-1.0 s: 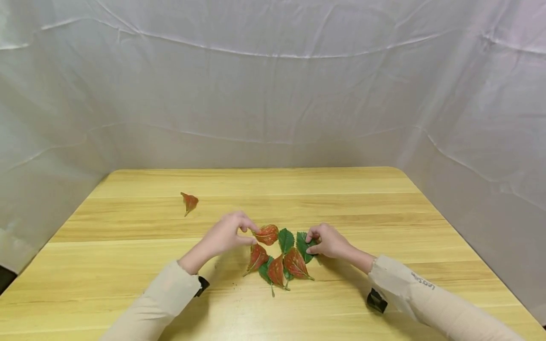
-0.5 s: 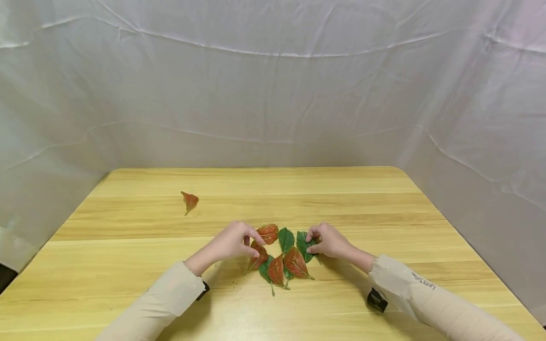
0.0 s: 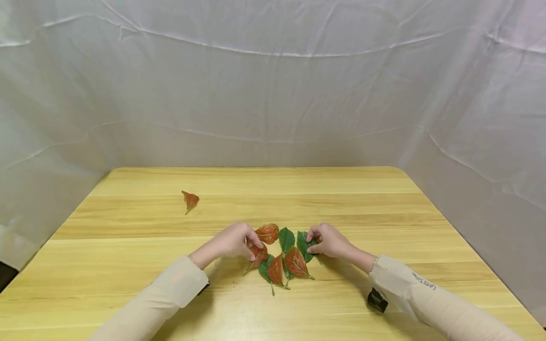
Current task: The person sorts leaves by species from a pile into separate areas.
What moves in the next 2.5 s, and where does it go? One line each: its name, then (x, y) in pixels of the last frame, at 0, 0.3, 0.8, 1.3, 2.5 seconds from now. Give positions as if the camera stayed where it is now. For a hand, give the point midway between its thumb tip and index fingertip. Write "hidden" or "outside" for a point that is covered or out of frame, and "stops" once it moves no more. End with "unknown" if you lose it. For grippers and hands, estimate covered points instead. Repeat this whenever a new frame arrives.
green serrated leaf: (305, 244) (305, 245) (307, 240) (307, 225) (303, 203)
right hand: (310, 248) (311, 248) (310, 244) (311, 230) (309, 206)

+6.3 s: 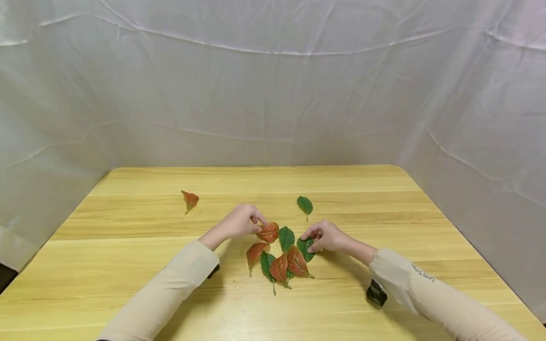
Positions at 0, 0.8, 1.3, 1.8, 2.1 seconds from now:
red veined leaf: (269, 232) (267, 229) (257, 221) (244, 211) (235, 204)
left hand: (266, 229) (265, 226) (256, 219) (243, 210) (234, 204)

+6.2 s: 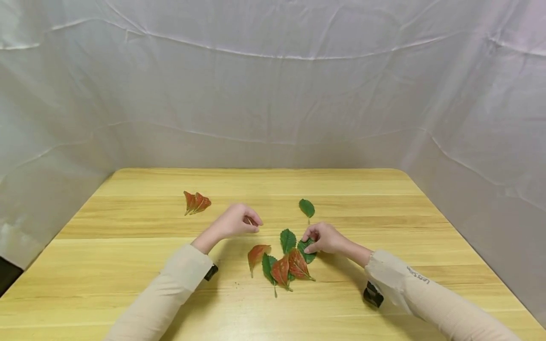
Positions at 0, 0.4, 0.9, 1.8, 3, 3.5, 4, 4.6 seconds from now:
green oval leaf: (307, 250) (307, 250) (307, 250) (308, 250) (311, 248) (320, 228) (323, 214) (323, 206)
left hand: (261, 227) (266, 239) (270, 248) (268, 254) (264, 261) stops
right hand: (306, 247) (306, 247) (306, 248) (306, 248) (310, 240) (322, 222) (326, 211) (328, 204)

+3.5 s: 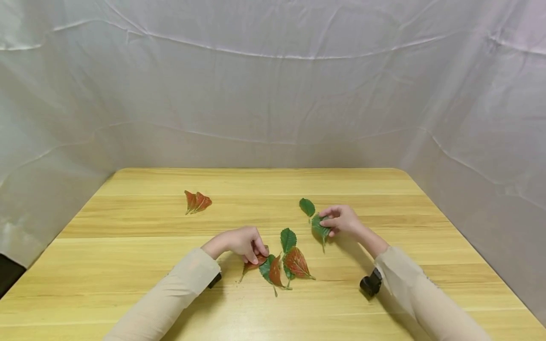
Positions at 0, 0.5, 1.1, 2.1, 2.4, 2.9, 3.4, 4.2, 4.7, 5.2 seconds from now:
green oval leaf: (320, 227) (323, 213) (323, 205) stops
left hand: (265, 260) (264, 260) (264, 260) (263, 260) (264, 260) (267, 260) (267, 260) (266, 257) (268, 256) (282, 244)
right hand: (322, 222) (326, 210) (328, 203) (329, 207) (330, 206) (322, 212) (312, 222) (294, 237) stops

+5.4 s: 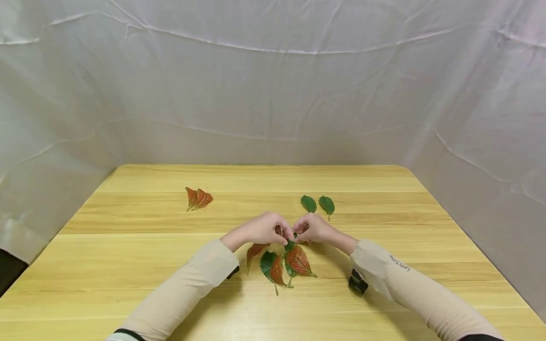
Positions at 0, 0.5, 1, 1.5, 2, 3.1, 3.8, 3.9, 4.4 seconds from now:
broad red leaf: (298, 260) (298, 260) (298, 263) (300, 261) (297, 253) (292, 235) (290, 225) (291, 225) (284, 219)
left hand: (291, 242) (296, 248) (293, 258) (293, 259) (293, 254) (288, 229) (287, 221) (286, 220) (278, 217)

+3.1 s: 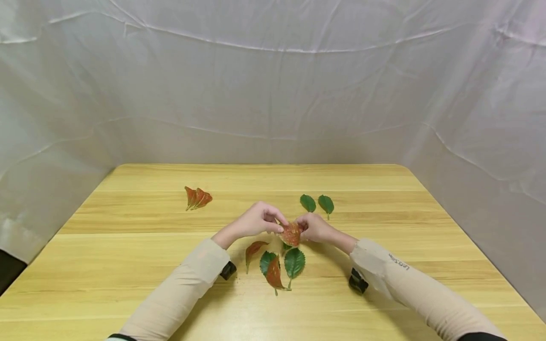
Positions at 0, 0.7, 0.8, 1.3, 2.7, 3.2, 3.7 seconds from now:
broad red leaf: (291, 234) (289, 224) (290, 224) (283, 218) (254, 201) (240, 197) (224, 194)
dark green serrated leaf: (286, 246) (288, 240) (288, 241) (288, 238) stops
left hand: (287, 228) (287, 220) (285, 219) (277, 217) (252, 201) (238, 196) (224, 192)
right hand: (301, 236) (299, 238) (299, 238) (294, 238) (290, 237) stops

